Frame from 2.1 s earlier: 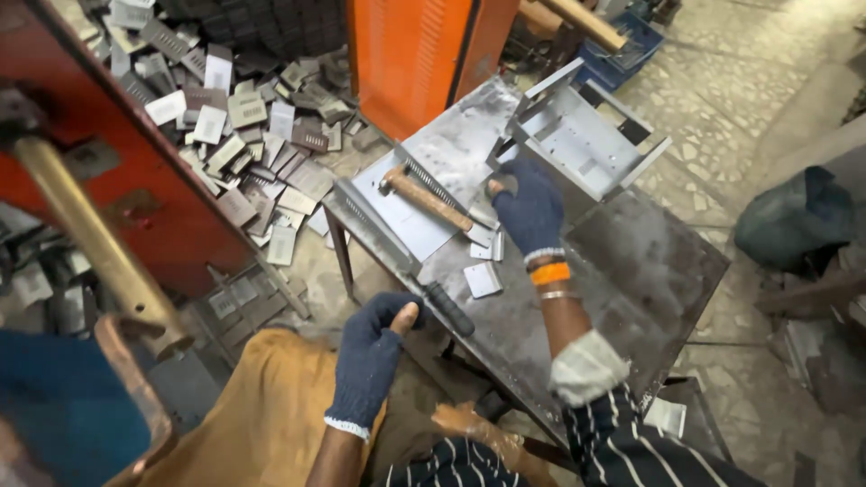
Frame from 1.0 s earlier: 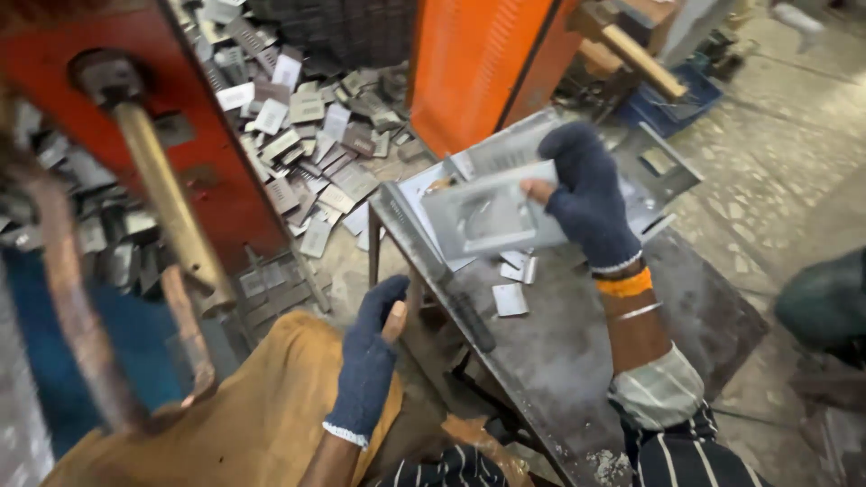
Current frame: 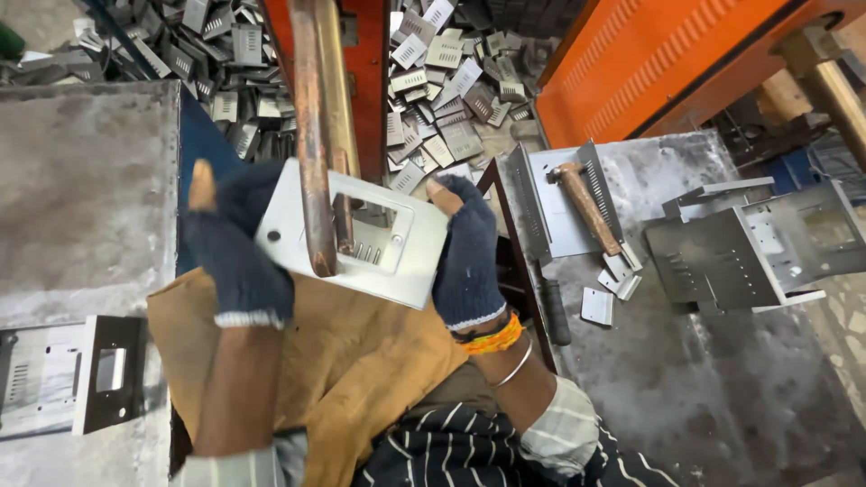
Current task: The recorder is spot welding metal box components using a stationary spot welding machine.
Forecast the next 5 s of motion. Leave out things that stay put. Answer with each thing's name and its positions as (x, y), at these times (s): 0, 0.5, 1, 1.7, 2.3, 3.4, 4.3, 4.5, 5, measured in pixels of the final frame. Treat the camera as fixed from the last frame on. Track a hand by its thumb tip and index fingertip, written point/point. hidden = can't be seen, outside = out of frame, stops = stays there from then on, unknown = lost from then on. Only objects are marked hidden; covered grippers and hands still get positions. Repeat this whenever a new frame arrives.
grey sheet-metal box with window cutout: (355, 237) (376, 253) (367, 255) (388, 266) (372, 287) (389, 286) (396, 292) (397, 297) (396, 261)
small bent metal bracket: (597, 306) (597, 306) (611, 297) (592, 258) (370, 286) (368, 283) (373, 292) (374, 296) (388, 270)
left hand: (196, 174)/(267, 169) (308, 205)/(304, 198) (346, 287)/(294, 202) (330, 210)/(308, 194) (313, 195)/(325, 208) (314, 210)/(315, 218) (322, 228)/(309, 226) (326, 236)/(306, 233) (292, 216)/(312, 221)
right hand: (436, 192)/(435, 203) (487, 232)/(474, 238) (624, 302)/(626, 281) (597, 256)/(594, 246) (379, 278)/(364, 241) (365, 294)/(358, 241) (374, 300)/(362, 283) (385, 283)/(370, 271) (444, 262)/(416, 256)

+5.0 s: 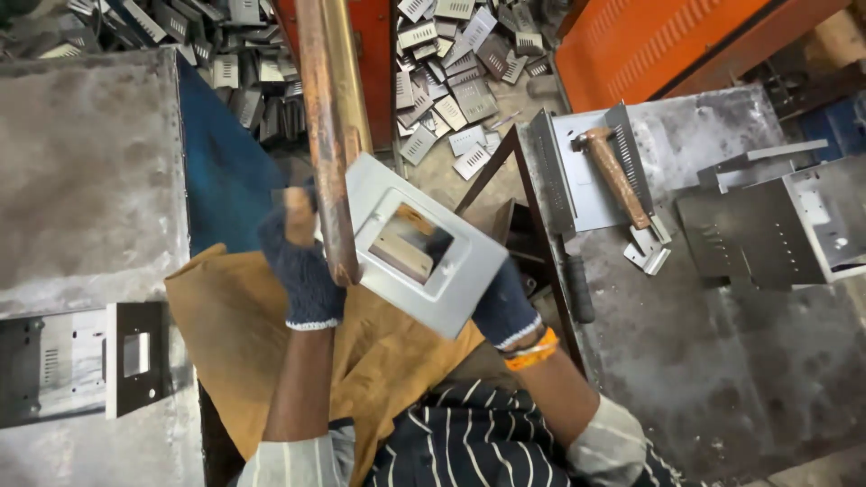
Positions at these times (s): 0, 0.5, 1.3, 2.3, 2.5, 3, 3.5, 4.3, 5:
grey sheet-metal box with window cutout: (413, 245) (343, 238) (335, 233) (343, 238) (345, 236) (374, 235) (481, 323) (71, 321) (77, 351)
small bent metal bracket: (403, 252) (367, 245) hidden (361, 244) (365, 244) (379, 245) (475, 323) hidden hidden
left hand: (302, 200)/(323, 204) (377, 302)/(331, 238) (348, 310)/(356, 256) (258, 233)/(274, 231) (261, 233)/(275, 233) (277, 231)/(286, 226) (302, 297)/(355, 296) (108, 352)/(80, 356) (272, 229)/(267, 220)
right hand: (464, 245)/(433, 238) (410, 215)/(397, 208) (389, 212)/(375, 204) (403, 214)/(390, 206) (406, 215)/(392, 207) (432, 209)/(415, 199) (521, 273)/(504, 262) (364, 368)/(364, 336) (395, 323)/(394, 310)

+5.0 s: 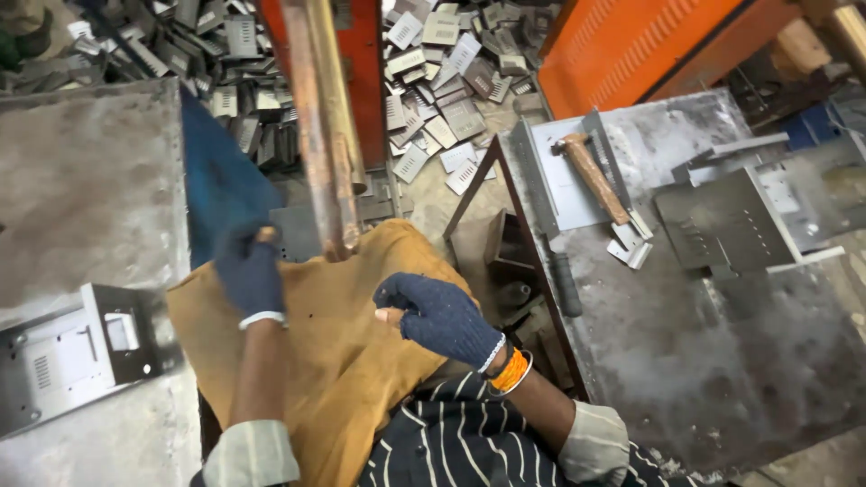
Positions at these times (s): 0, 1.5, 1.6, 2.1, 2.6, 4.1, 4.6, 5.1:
grey sheet-metal box with window cutout: (758, 214) (770, 189) (732, 180) (493, 256) (399, 292) (327, 242) (324, 248) (338, 246)
left hand: (267, 237)/(262, 228) (509, 208)/(520, 216) (497, 205)/(521, 216) (392, 253)/(429, 241) (307, 305)/(336, 305) (301, 275)/(254, 190) (300, 273)/(250, 198) (322, 279)/(267, 204)
right hand: (383, 314)/(383, 303) (769, 209)/(789, 197) (840, 190)/(799, 192) (671, 232)/(610, 231) (464, 226)/(448, 236) (642, 227)/(664, 211) (599, 242)/(615, 240) (622, 249)/(635, 244)

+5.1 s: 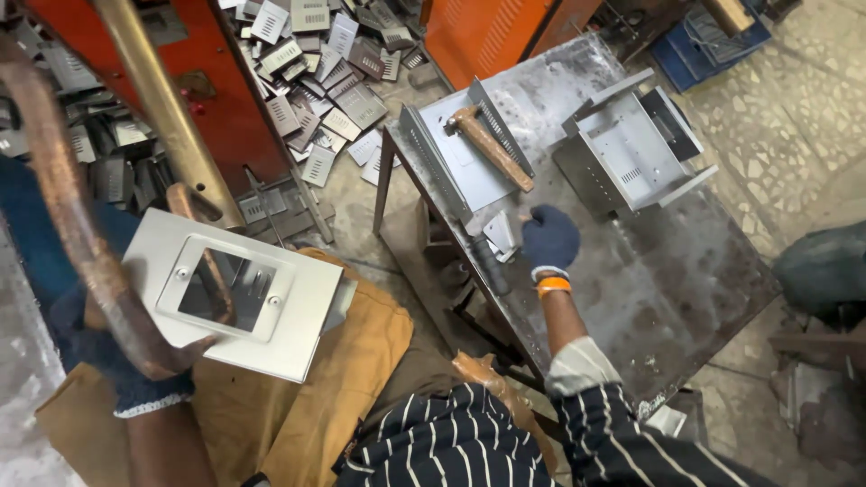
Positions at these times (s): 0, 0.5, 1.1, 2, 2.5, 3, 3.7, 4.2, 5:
grey sheet-metal box with window cutout: (227, 294) (251, 285) (231, 344) (243, 341) (253, 331) (272, 326) (263, 333) (276, 331) (279, 320)
small bent metal bracket: (503, 230) (438, 210) (246, 334) (238, 331) (226, 333) (243, 327) (225, 337) (245, 332) (247, 324)
left hand: (217, 335)/(121, 271) (111, 254)/(140, 270) (103, 269)/(131, 290) (125, 272)/(157, 298) (157, 262)/(174, 262) (175, 272)/(168, 264) (160, 265)/(174, 283) (162, 280)/(150, 277) (173, 278)/(158, 268)
right hand: (523, 219)/(534, 211) (464, 207)/(459, 193) (276, 361)/(252, 302) (247, 346)/(237, 330) (211, 346)/(205, 292) (238, 352)/(230, 310) (217, 363)/(214, 280) (236, 362)/(218, 331) (237, 349)/(229, 331)

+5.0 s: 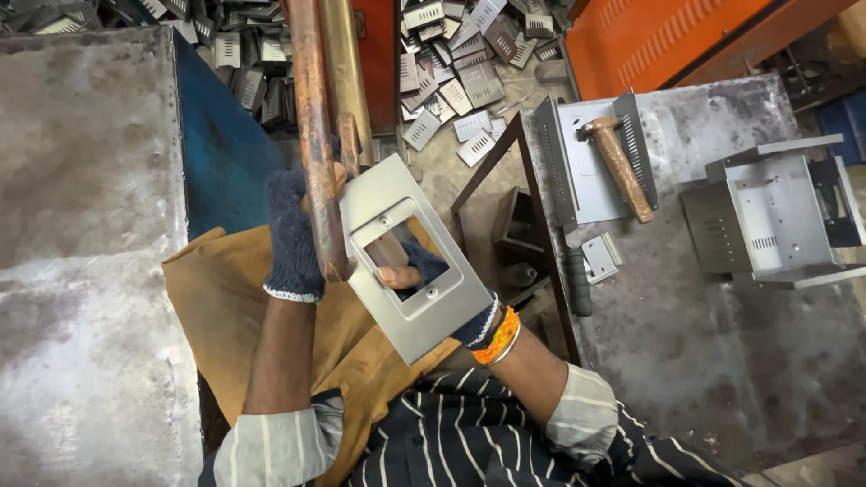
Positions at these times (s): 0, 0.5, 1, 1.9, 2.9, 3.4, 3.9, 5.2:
grey sheet-metal box with window cutout: (410, 260) (414, 265) (391, 219) (337, 217) (355, 234) (371, 248) (389, 345) hidden
small bent metal bracket: (388, 253) (397, 262) (397, 226) hidden (382, 233) (391, 236) (401, 334) hidden
small bent metal bracket: (601, 257) (601, 257) (601, 257) (601, 257) (601, 257) (601, 257) (601, 257) (632, 227)
left hand: (332, 192)/(324, 180) (341, 191)/(349, 196) (268, 211)/(303, 209) (373, 281)/(370, 237) (371, 286)/(286, 192) (380, 303)/(292, 207) (330, 299)/(338, 312) (375, 305)/(377, 292)
right hand: (381, 272)/(367, 254) (393, 283)/(374, 268) (471, 222)/(459, 208) (404, 201)/(386, 195) (424, 210)/(405, 205) (433, 231)/(432, 202) (437, 301)/(431, 291) (628, 227)/(638, 217)

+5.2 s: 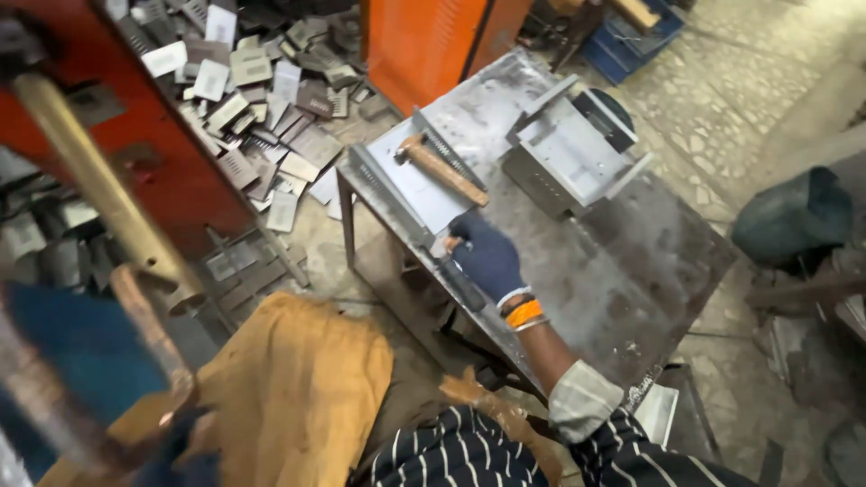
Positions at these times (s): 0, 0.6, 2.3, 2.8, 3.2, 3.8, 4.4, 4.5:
grey sheet-metal box with window cutout: (571, 149) (565, 167) (219, 376) (228, 394) (206, 389) (195, 388) (203, 401) (188, 402)
small bent metal bracket: (444, 246) (476, 246) hidden hidden (460, 251) (445, 244) (359, 274) (299, 302)
left hand: (258, 446)/(257, 430) (429, 350)/(424, 340) (51, 450)/(83, 418) (91, 378)/(121, 376) (70, 375)/(102, 363) (72, 370)/(94, 363) (61, 376)/(85, 367) (50, 380)/(80, 371)
right hand: (449, 242)/(454, 228) (519, 202)/(536, 198) (267, 312)/(259, 324) (395, 300)/(396, 296) (458, 291)/(461, 282) (468, 256)/(470, 242) (347, 296)/(335, 278) (283, 332)/(264, 311)

